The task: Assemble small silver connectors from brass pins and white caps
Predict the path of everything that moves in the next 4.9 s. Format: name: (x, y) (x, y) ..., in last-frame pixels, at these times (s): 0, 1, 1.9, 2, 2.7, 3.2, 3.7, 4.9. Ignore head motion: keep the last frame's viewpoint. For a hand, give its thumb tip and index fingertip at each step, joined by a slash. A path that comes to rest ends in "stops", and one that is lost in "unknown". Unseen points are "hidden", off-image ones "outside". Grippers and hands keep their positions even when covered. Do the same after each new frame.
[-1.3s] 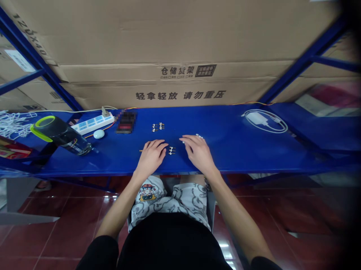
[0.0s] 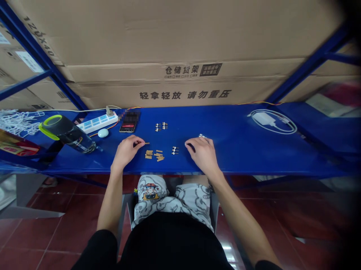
brass pin: (147, 143) (174, 148) (175, 149) (175, 148) (173, 146) stops
left hand: (145, 141)/(145, 143) (172, 149)/(175, 148) (173, 151)/(177, 149) (173, 151)/(177, 149) (169, 148)/(172, 146) (169, 148)/(171, 143) stops
right hand: (188, 143)/(185, 145) (179, 147)/(180, 147) (179, 150)/(174, 150) (178, 149)/(175, 149) (182, 144)/(179, 146) (184, 147)/(179, 142) (184, 147)/(179, 141) unknown

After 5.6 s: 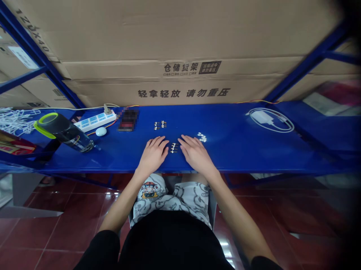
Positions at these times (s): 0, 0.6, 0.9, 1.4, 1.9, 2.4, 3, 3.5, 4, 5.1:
brass pin: hidden hidden hidden hidden hidden hidden (149, 150) (149, 149) (148, 147) (157, 141)
right hand: (182, 146)/(178, 139) (170, 152)/(171, 136) (164, 149)/(167, 135) (158, 145)/(157, 132) (152, 140)/(149, 129) (182, 128)/(178, 114) (203, 140)/(199, 140) (200, 139)/(197, 141) (200, 139)/(196, 142) (194, 140)/(192, 142)

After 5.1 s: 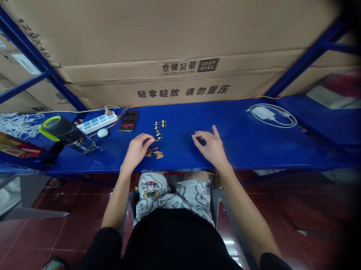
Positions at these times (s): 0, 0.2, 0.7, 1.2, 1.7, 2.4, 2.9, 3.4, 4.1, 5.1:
brass pin: (157, 140) (172, 145) (176, 145) (178, 146) (178, 146) (178, 147) (178, 145) (178, 147) stops
white cap: (192, 136) (180, 143) (177, 145) (180, 146) (181, 142) (181, 147) (181, 147) (180, 148) stops
left hand: (154, 140)/(155, 141) (169, 144)/(169, 145) (174, 144)/(175, 146) (179, 148)/(178, 147) (176, 148)/(177, 147) (175, 147)/(177, 147) (175, 147)/(176, 146) (177, 149)/(179, 148) (178, 151)/(179, 150) (176, 150)/(177, 151)
right hand: (194, 139)/(192, 140) (184, 143)/(183, 144) (181, 147)/(177, 146) (182, 145)/(179, 146) (183, 143)/(180, 142) (181, 147)/(181, 146) (181, 147)/(179, 146) (181, 148)/(180, 147) (182, 147)/(180, 149) (181, 149)/(176, 148)

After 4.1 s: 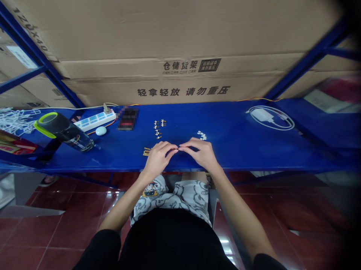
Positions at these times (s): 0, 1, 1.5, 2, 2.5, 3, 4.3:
left hand: (178, 151)/(178, 149) (176, 150)/(177, 150) (175, 150)/(177, 149) (173, 150)/(177, 148) (173, 150)/(178, 150) (169, 149)/(176, 146) (170, 149)/(173, 143)
right hand: (181, 147)/(179, 148) (180, 148)/(175, 148) (179, 148)/(177, 148) (179, 148)/(177, 149) (178, 149)/(176, 150) (177, 149)/(175, 150) (181, 145)/(175, 139)

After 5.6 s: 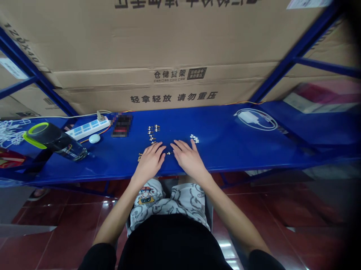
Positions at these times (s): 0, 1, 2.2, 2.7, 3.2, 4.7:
left hand: (164, 153)/(167, 147) (161, 151)/(165, 145) (154, 140)/(157, 137) (154, 134)/(153, 134) (154, 132)/(152, 132) (154, 147)/(155, 148)
right hand: (175, 150)/(170, 144) (185, 143)/(179, 140) (183, 144)/(179, 142) (183, 144)/(179, 143) stops

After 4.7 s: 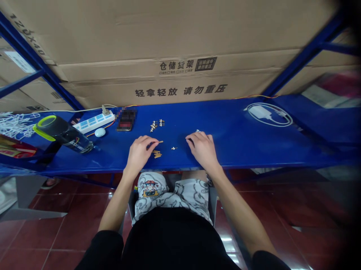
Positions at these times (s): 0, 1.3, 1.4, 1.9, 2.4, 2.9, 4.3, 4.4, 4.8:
brass pin: (161, 142) (176, 146) stops
left hand: (158, 142)/(159, 143) (174, 149)/(176, 145) (174, 149)/(176, 145) (176, 150)/(178, 148) (175, 149)/(177, 147) (173, 148)/(175, 146) (176, 149)/(176, 150) stops
right hand: (189, 139)/(186, 140) (181, 148)/(179, 148) (181, 148)/(179, 148) (181, 148)/(179, 149) (179, 148)/(179, 147) (180, 148)/(180, 147) (179, 150)/(178, 148) (178, 148)/(178, 146) (177, 148)/(176, 148)

